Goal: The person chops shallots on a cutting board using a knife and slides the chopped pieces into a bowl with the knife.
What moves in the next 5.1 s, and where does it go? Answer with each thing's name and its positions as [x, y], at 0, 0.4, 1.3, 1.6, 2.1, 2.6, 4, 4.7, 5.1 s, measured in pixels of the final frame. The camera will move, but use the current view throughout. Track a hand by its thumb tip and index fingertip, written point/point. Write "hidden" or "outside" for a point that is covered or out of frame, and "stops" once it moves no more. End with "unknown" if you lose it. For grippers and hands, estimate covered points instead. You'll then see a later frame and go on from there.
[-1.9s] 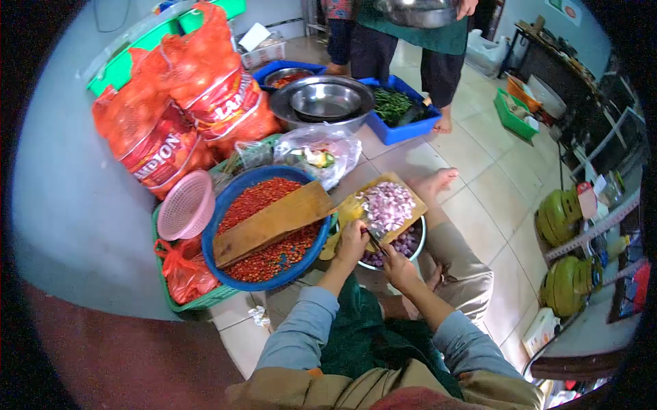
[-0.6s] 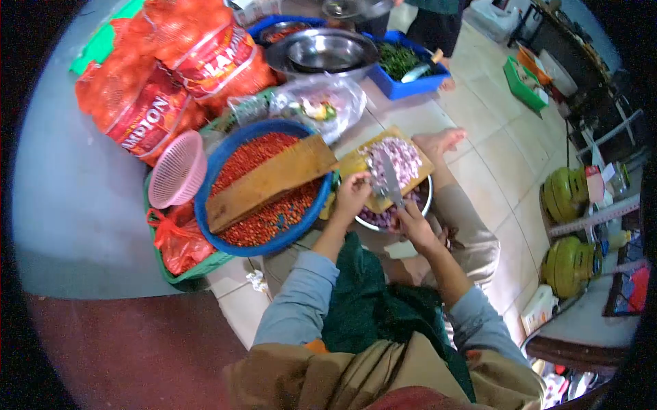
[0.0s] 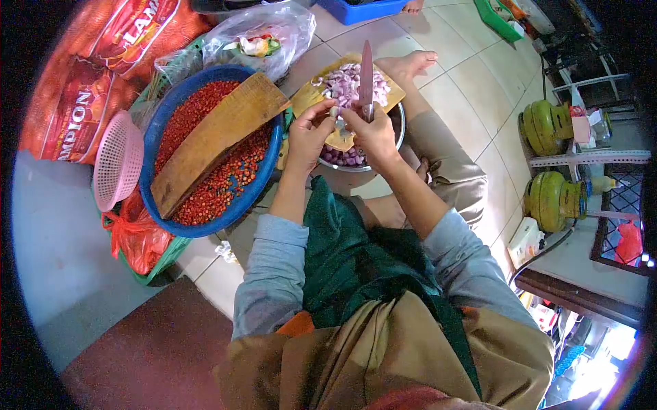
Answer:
kitchen knife with black handle: [366, 92] [370, 93] [363, 94] [362, 97] [362, 96] [357, 90] [372, 122] [353, 135] [350, 133]
small purple shallot: [335, 111] [339, 111] [337, 113] [340, 119] [341, 117] [335, 112] hidden [334, 127] [333, 127]
left hand: [335, 117]/[333, 101] [331, 116]/[334, 104] [332, 114]/[334, 108] [333, 116]/[339, 110] [329, 116]/[336, 112] [320, 111]/[328, 106] [326, 122]/[321, 118] [333, 126]/[329, 122] [332, 126]/[329, 122]
right hand: [344, 113]/[352, 110] [345, 115]/[353, 106] [345, 119]/[354, 114] [349, 121]/[354, 114] [350, 124]/[354, 119] [350, 119]/[354, 112] [386, 147]/[387, 133] [368, 158]/[365, 134] [362, 157]/[358, 134]

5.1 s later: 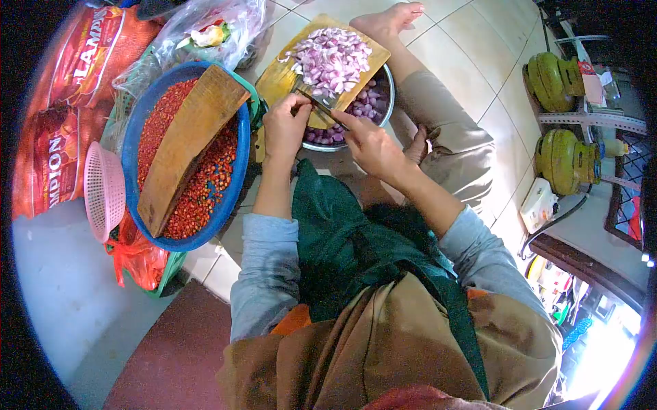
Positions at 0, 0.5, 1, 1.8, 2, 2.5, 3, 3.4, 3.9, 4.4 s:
kitchen knife with black handle: [327, 111] [328, 112] [331, 117] [331, 114] [323, 110] [336, 115] [310, 103] [327, 117] [327, 117] [307, 101]
right hand: [346, 135]/[337, 111] [350, 137]/[340, 113] [352, 141]/[343, 118] [353, 140]/[343, 115] [343, 135]/[333, 111] [355, 140]/[349, 117] [331, 128]/[322, 108] [347, 141]/[339, 118] [348, 140]/[340, 118] [328, 125]/[319, 105]

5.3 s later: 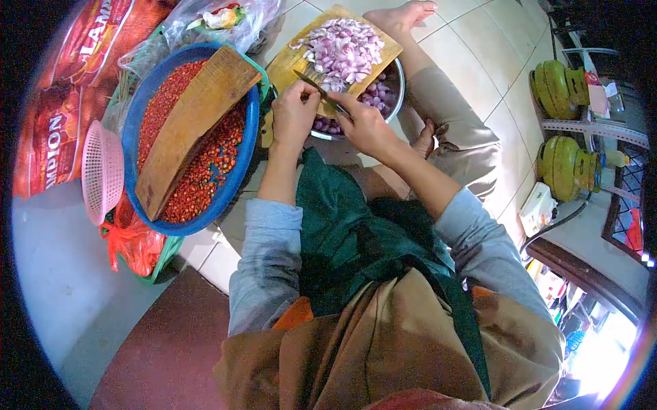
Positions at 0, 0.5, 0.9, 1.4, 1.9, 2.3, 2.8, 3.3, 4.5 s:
kitchen knife with black handle: [321, 91] [339, 112] [341, 114] [338, 112] [337, 107] [332, 100] [328, 103] [355, 101] [396, 85]
left hand: [316, 93]/[310, 93] [317, 93]/[311, 86] [315, 92]/[312, 88] [317, 96]/[314, 92] [318, 94]/[314, 92] [318, 94]/[314, 92] [318, 94]/[313, 92] [306, 80]/[311, 65] [311, 77]/[317, 62]
right hand: [339, 115]/[332, 93] [364, 143]/[355, 119] [363, 143]/[358, 118] [354, 139]/[351, 114] [353, 133]/[351, 109] [347, 125]/[344, 104] [341, 128]/[339, 106] [380, 124]/[366, 102] [419, 118]/[420, 93]

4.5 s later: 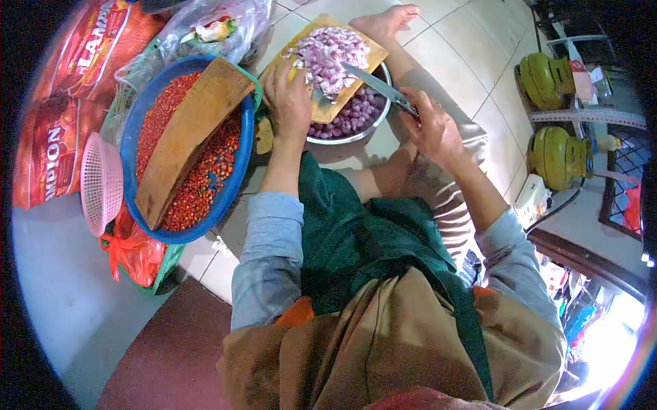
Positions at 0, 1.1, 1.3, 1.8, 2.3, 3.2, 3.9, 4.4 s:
kitchen knife with black handle: [382, 87] [406, 89] [410, 89] [406, 94] [400, 102] [394, 118] [391, 112] [392, 107]
small purple shallot: hidden hidden hidden [306, 94] [329, 103] [483, 196] [483, 196] [303, 95]
left hand: [302, 85]/[307, 69] [360, 115]/[351, 111] [359, 118]/[355, 110] [319, 92]/[311, 86] [496, 113]/[518, 101] unknown

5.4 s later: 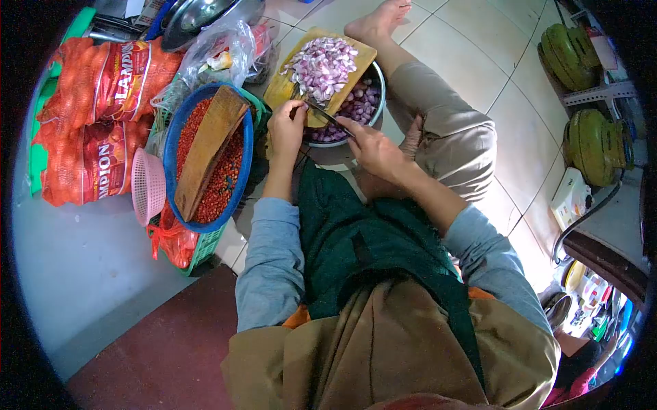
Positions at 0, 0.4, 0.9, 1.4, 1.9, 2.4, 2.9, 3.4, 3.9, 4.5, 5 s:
kitchen knife with black handle: [331, 119] [315, 111] [302, 102] [318, 116] [310, 112] [312, 112] [322, 116] [312, 114] [313, 115] [324, 116] [320, 115]
right hand: [349, 142]/[341, 118] [336, 133]/[326, 112] [320, 120]/[311, 102] [339, 136]/[328, 114] [330, 133]/[320, 112] [330, 130]/[321, 113] [340, 135]/[332, 116] [330, 133]/[321, 117] [330, 133]/[323, 115] [341, 132]/[334, 114] [339, 133]/[329, 115]

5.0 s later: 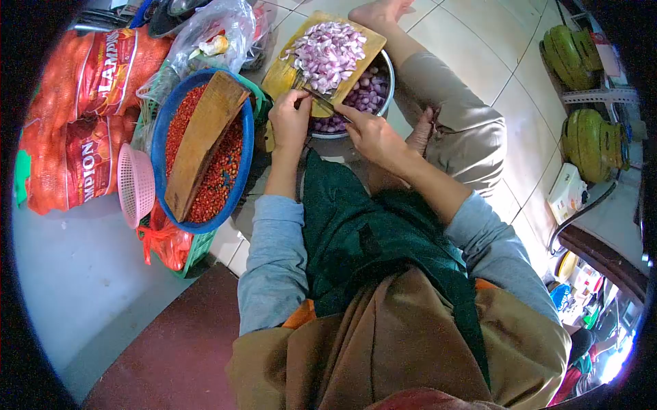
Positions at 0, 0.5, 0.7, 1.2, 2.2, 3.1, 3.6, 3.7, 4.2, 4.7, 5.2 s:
kitchen knife with black handle: [330, 105] [320, 101] [307, 94] [305, 94] [323, 108] [321, 108] [305, 96] [307, 97] [330, 110] [331, 116] [326, 114]
right hand: [349, 124]/[340, 105] [342, 122]/[332, 102] [330, 115]/[321, 97] [327, 113]/[318, 94] [345, 130]/[335, 107] [341, 128]/[333, 105] [323, 114]/[316, 98] [324, 117]/[317, 100] [348, 130]/[341, 110] [349, 135]/[341, 113] [343, 134]/[335, 112]

